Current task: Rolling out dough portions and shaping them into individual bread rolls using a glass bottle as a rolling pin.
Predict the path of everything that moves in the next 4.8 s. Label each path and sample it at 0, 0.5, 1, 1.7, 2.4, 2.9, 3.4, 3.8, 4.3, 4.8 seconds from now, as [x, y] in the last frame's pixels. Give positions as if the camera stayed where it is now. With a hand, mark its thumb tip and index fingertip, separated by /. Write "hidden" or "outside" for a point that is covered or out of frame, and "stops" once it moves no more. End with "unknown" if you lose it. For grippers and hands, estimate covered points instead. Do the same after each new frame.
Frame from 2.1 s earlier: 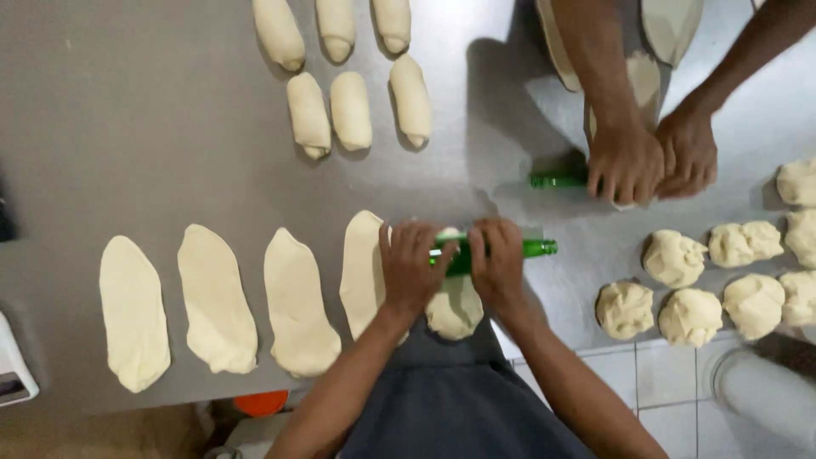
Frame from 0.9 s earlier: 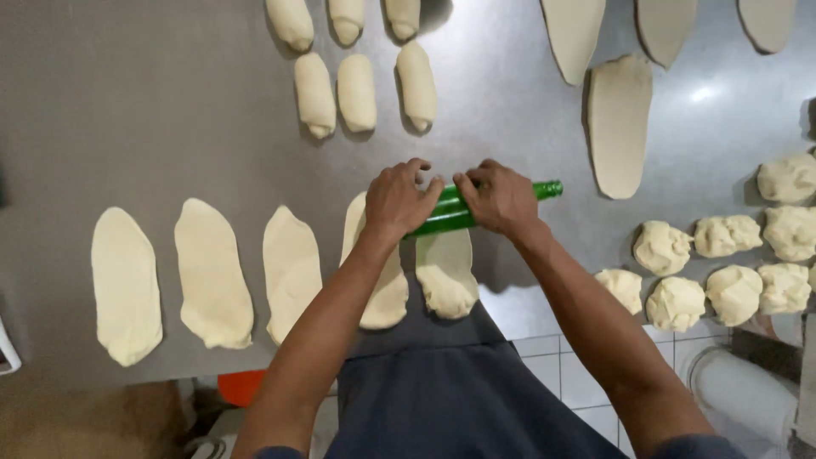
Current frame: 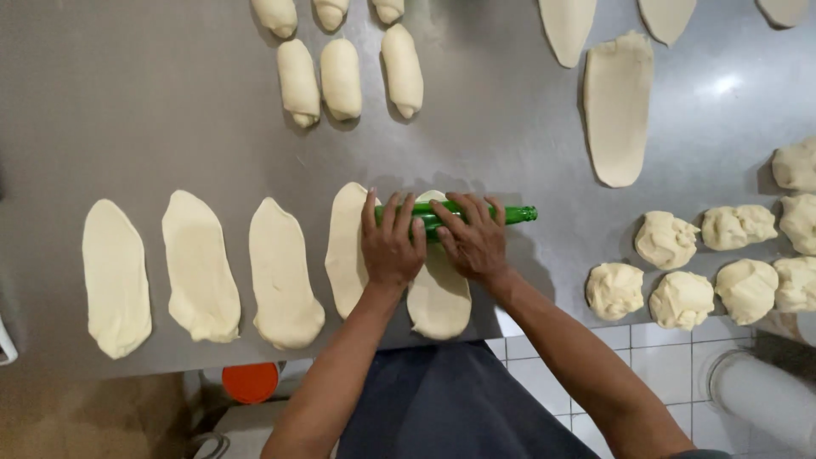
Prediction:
green glass bottle: [441, 219] [435, 145] [433, 190] [417, 336] [531, 263] [508, 214] [514, 238] [510, 354] [497, 207] [437, 161]
piece of pale dough: [439, 270] [415, 254] stops
piece of pale dough: [615, 291] [615, 291] [586, 285] [551, 307] [494, 273] [490, 265] [479, 255] [472, 260] [468, 262] [485, 229]
left hand: [418, 218]/[409, 195] [425, 200]/[413, 152] [425, 222]/[406, 194] [414, 328]/[394, 302] [497, 276]/[489, 248] [488, 261]/[481, 224] [491, 209]/[466, 182] [480, 366]/[472, 331] [463, 201]/[453, 180] [409, 195]/[396, 181]
right hand: [440, 229]/[437, 201] [439, 129]/[438, 121] [564, 305]/[578, 274] [545, 307]/[557, 289] [508, 268]/[505, 251] [503, 248]/[498, 228] [499, 229]/[502, 218] [499, 373]/[491, 319] [477, 232]/[487, 198] [416, 236]/[429, 186]

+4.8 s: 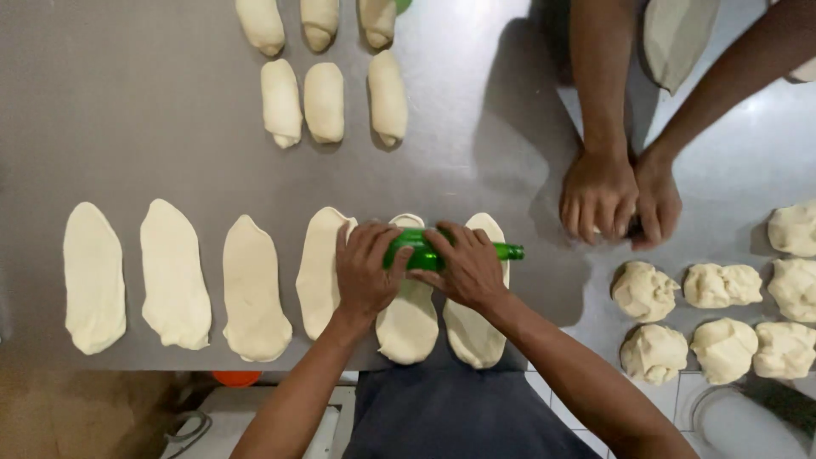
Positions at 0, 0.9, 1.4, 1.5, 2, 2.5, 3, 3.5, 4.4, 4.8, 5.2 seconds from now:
green glass bottle: [436, 251] [179, 170] [194, 164] stops
piece of pale dough: [408, 298] [408, 298] [408, 298] [408, 298] [408, 298] [408, 298] [408, 298] [408, 298] [408, 298] [408, 298] [437, 287]
piece of pale dough: [477, 296] [477, 296] [487, 311] [488, 314] [493, 303] [494, 295] [510, 230] [496, 246] [510, 27] [501, 27] [501, 27]
left hand: [409, 247]/[398, 230] [258, 160]/[192, 157] [471, 378]/[479, 336] [472, 381]/[487, 354] [501, 343]/[477, 300] [494, 320]/[480, 283] [505, 242]/[494, 217] [480, 231]/[482, 211] [408, 331]/[406, 318] [432, 366]/[422, 334] [426, 346]/[431, 315]
right hand: [413, 284]/[432, 231] [503, 355]/[513, 329] [485, 379]/[480, 349] [488, 373]/[485, 347] [474, 340]/[488, 303] [485, 305]/[488, 280] [515, 230]/[513, 211] [507, 220]/[495, 202] [503, 37]/[532, 1] [479, 129]/[506, 101] [453, 342]/[439, 317]

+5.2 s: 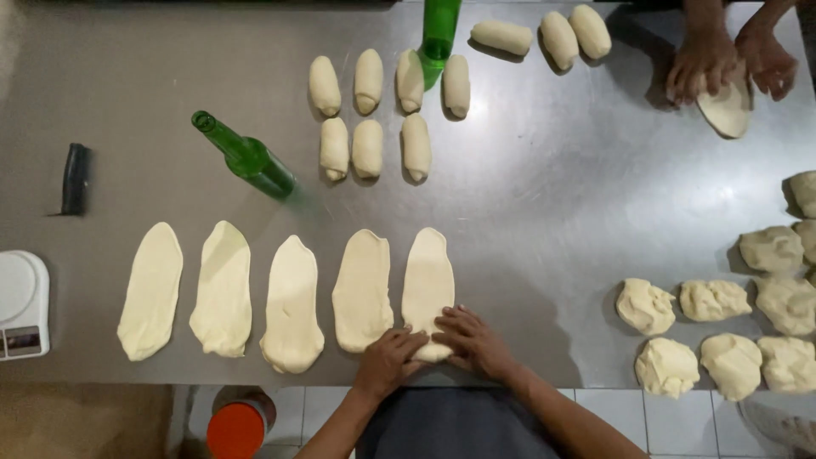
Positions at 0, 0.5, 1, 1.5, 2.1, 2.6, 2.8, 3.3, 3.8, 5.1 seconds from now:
piece of pale dough: [427, 293] [439, 282] [424, 264] [419, 227] [414, 233] [465, 130] [459, 149] [478, 147] stops
piece of pale dough: [362, 291] [362, 291] [362, 291] [362, 291] [362, 291] [362, 291] [362, 291] [405, 291] [388, 260] [365, 221]
left hand: [421, 364]/[425, 333] [458, 324]/[435, 288] [436, 291]/[423, 263] [426, 237]/[420, 220] [386, 241]/[390, 234] [358, 324]/[356, 314] [380, 342]/[370, 318] [398, 338]/[399, 314] [397, 262]/[382, 236] [331, 201]/[347, 194]
right hand: [446, 358]/[432, 333] [445, 314]/[451, 288] [434, 285]/[438, 265] [437, 227]/[434, 214] [419, 261]/[404, 226] [458, 141]/[485, 113] [442, 164]/[486, 132] [423, 341]/[419, 317] [411, 262]/[414, 243] [368, 232]/[363, 204]

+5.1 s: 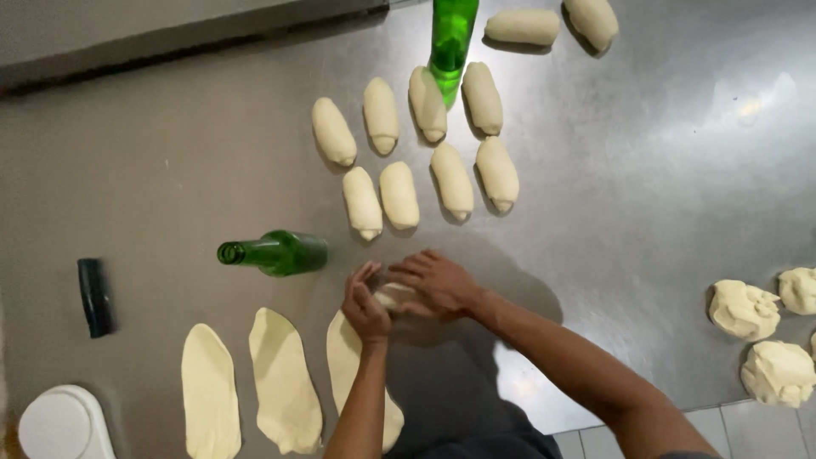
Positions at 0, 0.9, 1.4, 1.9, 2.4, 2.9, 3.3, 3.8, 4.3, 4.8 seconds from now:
piece of pale dough: [396, 298] [521, 170] [556, 195] stops
piece of pale dough: [349, 370] [349, 370] [368, 395] [375, 380] [362, 375] [362, 363] [364, 354] [353, 320] [353, 332] [614, 74]
left hand: [356, 281]/[369, 264] [356, 431]/[349, 420] outside/[378, 433] outside/[386, 417] [370, 417]/[361, 379] [336, 363]/[342, 345] [337, 344]/[351, 342] [318, 304]/[328, 297] [313, 372]/[321, 360] [304, 424]/[298, 421]
right hand: [402, 305]/[389, 275] [507, 176]/[537, 147] outside/[383, 434] [399, 442]/[394, 406] [392, 395]/[387, 370] [389, 340]/[381, 326] [380, 334]/[378, 333] [361, 282]/[354, 284] [356, 350]/[348, 322] [599, 87]/[630, 52]

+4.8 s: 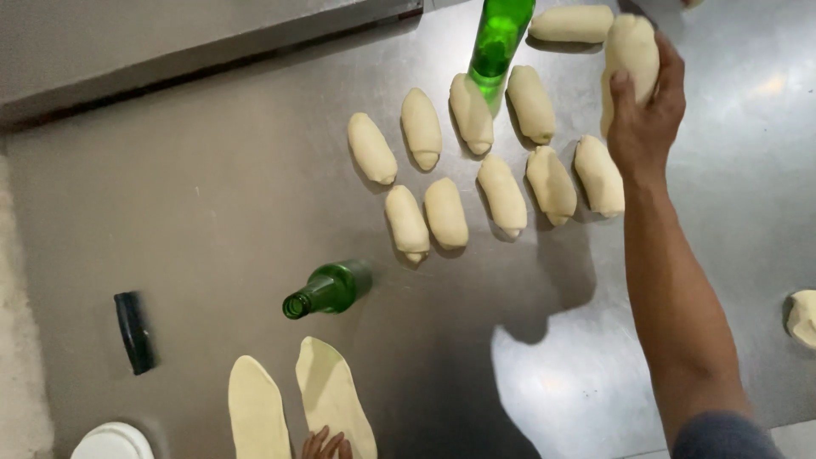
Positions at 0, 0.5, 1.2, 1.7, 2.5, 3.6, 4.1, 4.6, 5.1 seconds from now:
piece of pale dough: [631, 61] [582, 89] stops
piece of pale dough: [333, 399] [333, 399] [358, 407] [346, 404] [311, 379] [317, 358] [580, 272] [681, 124] [658, 217]
left hand: [343, 434]/[335, 432] outside/[347, 439] outside/[380, 430] [390, 454]/[365, 417] [329, 352]/[333, 332] [352, 422]/[340, 401] [365, 395]/[349, 386] [380, 416]/[362, 405] outside
right hand: [619, 74]/[646, 40] [500, 208]/[510, 178] [399, 449]/[393, 415] [389, 430]/[379, 403] [351, 348]/[344, 329] [333, 366]/[305, 333] [561, 252]/[555, 232] [654, 110]/[699, 82] outside/[399, 404]

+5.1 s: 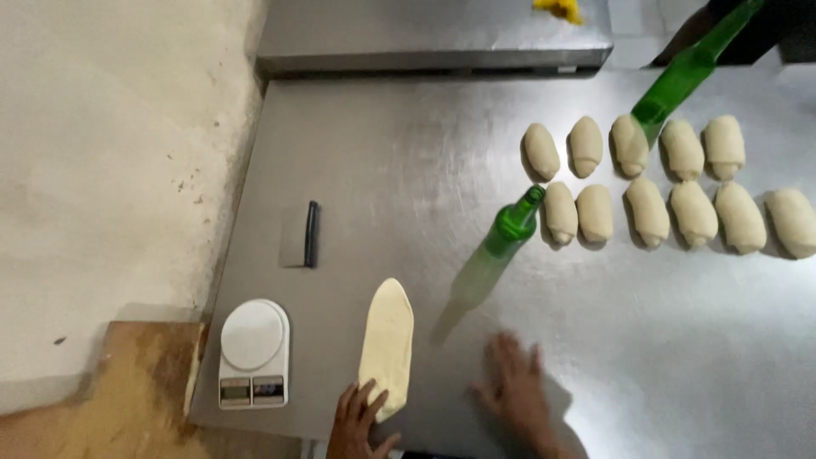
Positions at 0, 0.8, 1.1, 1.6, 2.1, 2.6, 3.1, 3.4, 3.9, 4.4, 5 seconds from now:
piece of pale dough: [386, 347] [382, 324] [390, 321] [396, 318] [405, 318] [401, 304] [408, 286] [409, 292] [399, 278] [393, 296] [459, 333]
left hand: [397, 437]/[384, 390] [386, 390]/[371, 348] [388, 365]/[379, 337] [400, 356]/[390, 341] [395, 327]/[395, 319] [373, 289]/[385, 280] [379, 254]/[392, 253] [397, 279]/[399, 279] [390, 281]/[384, 258] [380, 280]/[378, 267] [446, 279]/[461, 282]
right hand: [471, 383]/[492, 339] [371, 378]/[380, 346] [387, 363]/[395, 350] [392, 352]/[398, 342] [409, 336]/[417, 317] [418, 296]/[417, 283] [433, 249]/[426, 246] [412, 275]/[411, 267] [393, 296]/[396, 254] [383, 301]/[389, 290] [508, 330]/[494, 308]

